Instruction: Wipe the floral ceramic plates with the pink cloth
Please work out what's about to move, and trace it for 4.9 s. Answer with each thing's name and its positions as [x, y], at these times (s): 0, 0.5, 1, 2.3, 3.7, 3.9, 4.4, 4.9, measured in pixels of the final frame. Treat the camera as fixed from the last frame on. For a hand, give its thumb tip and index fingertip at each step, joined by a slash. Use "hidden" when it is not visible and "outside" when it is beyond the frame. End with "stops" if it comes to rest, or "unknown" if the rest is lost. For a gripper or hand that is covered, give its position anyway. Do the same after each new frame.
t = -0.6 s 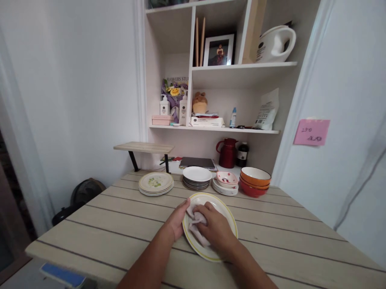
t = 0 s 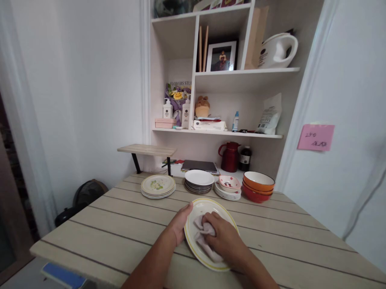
yellow-rimmed floral plate: [212, 233] [213, 232] [213, 234] [216, 239] [217, 239] [218, 239] [218, 241] [219, 245]
pink cloth: [206, 235] [214, 224] [203, 229] [218, 230] [206, 221] [216, 225] [204, 227] [214, 230]
left hand: [196, 204]/[204, 207] [197, 205]/[204, 206] [196, 204]/[203, 207] [202, 209]/[207, 211] stops
right hand: [210, 238]/[204, 228] [215, 220]/[213, 213] [202, 229]/[199, 221] [215, 226]/[215, 222] [205, 219]/[204, 213] [213, 219]/[215, 215] [203, 224]/[200, 216] [211, 224]/[211, 220]

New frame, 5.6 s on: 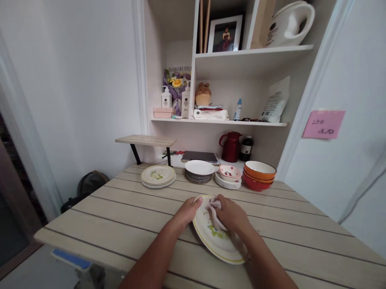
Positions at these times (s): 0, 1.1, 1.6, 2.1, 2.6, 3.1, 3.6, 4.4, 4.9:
pink cloth: [216, 214] [206, 217] [213, 212] [208, 215] [211, 223] [214, 210] [214, 221] [218, 218] [208, 216]
right hand: [214, 206]/[215, 205] [207, 212]/[204, 205] [214, 206]/[213, 202] [209, 210]/[207, 203] [212, 219]/[209, 213] [215, 206]/[214, 201] [213, 216]/[212, 212] [216, 212]/[216, 208] [209, 212]/[207, 205]

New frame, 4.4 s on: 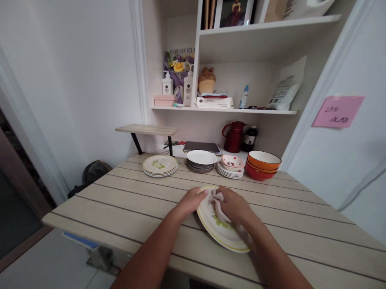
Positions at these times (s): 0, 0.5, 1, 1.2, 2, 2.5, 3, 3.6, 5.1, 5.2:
yellow-rimmed floral plate: [226, 219] [225, 217] [225, 221] [224, 220] [226, 220] [221, 208] [209, 190] [208, 194] [212, 198] [212, 197]
pink cloth: [220, 206] [210, 204] [215, 212] [212, 213] [219, 218] [223, 190] [212, 192] [201, 195] [209, 204] [199, 199]
left hand: [211, 193]/[214, 195] [208, 190]/[212, 194] [211, 195]/[214, 197] [208, 195]/[212, 197] [211, 195]/[213, 197] [205, 188]/[207, 188] [198, 184]/[201, 184] [196, 194]/[196, 181] [200, 190]/[201, 184] [200, 189]/[202, 185]
right hand: [217, 200]/[217, 196] [211, 200]/[208, 193] [215, 207]/[211, 201] [211, 208]/[207, 201] [216, 213]/[214, 208] [223, 192]/[225, 185] [212, 195]/[210, 185] [208, 204]/[199, 195] [210, 211]/[206, 200] [201, 206]/[196, 195]

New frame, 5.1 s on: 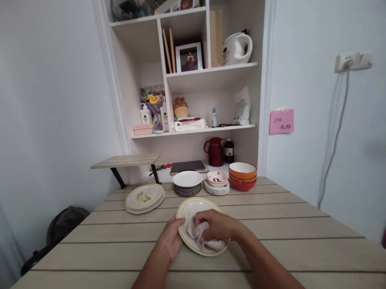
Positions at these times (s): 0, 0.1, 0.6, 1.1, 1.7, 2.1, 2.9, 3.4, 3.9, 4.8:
pink cloth: [202, 234] [191, 232] [211, 222] [199, 203] [188, 217] [211, 231] [210, 231] [203, 205] [189, 218] [200, 209]
left hand: [189, 220]/[191, 212] [190, 219]/[191, 213] [186, 214]/[187, 207] [187, 212]/[188, 204] stops
right hand: [204, 244]/[198, 231] [194, 239]/[187, 227] [212, 228]/[209, 216] [201, 207]/[198, 198] [192, 222]/[188, 213] [209, 237]/[206, 222] [206, 235]/[202, 221] [205, 209]/[204, 200] [189, 223]/[189, 212] [200, 211]/[201, 204]

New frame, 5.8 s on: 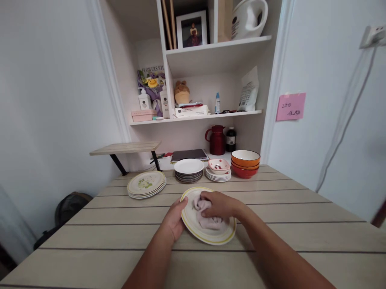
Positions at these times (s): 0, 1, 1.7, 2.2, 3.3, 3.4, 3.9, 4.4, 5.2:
yellow-rimmed floral plate: [208, 215] [205, 212] [206, 214] [202, 207] [199, 206] [198, 206] [199, 206] stops
pink cloth: [207, 214] [197, 195] [197, 197] [186, 220] [185, 202] [188, 198] [185, 208] [209, 211] [209, 215]
left hand: [192, 199]/[195, 194] [191, 198]/[193, 193] [191, 198]/[193, 193] [184, 198]/[186, 196] [183, 195]/[187, 191] stops
right hand: [204, 217]/[202, 205] [197, 198]/[197, 191] [200, 201]/[198, 193] [194, 224]/[186, 216] [186, 207]/[186, 199] [192, 200]/[193, 198] [187, 213]/[185, 202] [206, 207]/[204, 201] [205, 210]/[203, 204]

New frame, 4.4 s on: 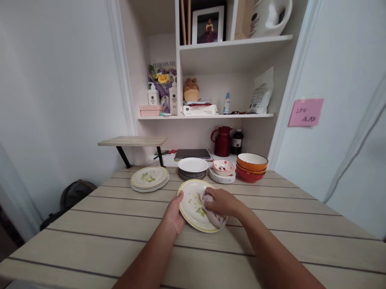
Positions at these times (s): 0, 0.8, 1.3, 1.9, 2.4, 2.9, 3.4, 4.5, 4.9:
yellow-rimmed floral plate: [202, 206] [202, 207] [203, 206] [202, 206] [197, 201] [199, 201] [198, 202] [199, 193] [200, 191]
pink cloth: [213, 210] [212, 215] [205, 194] [194, 195] [191, 197] [205, 188] [202, 197] stops
left hand: [186, 192]/[190, 188] [185, 191]/[192, 189] [185, 191]/[191, 188] [185, 190]/[193, 189] [181, 189]/[187, 186] [182, 189]/[188, 184] [180, 190]/[186, 186] [162, 186]/[159, 182] [191, 194]/[185, 186]
right hand: [208, 206]/[206, 200] [207, 209]/[205, 203] [203, 193]/[204, 188] [195, 199]/[192, 188] [191, 212]/[190, 191] [207, 201]/[208, 180] [212, 180]/[218, 170] [209, 188]/[201, 187] [210, 187]/[204, 186]

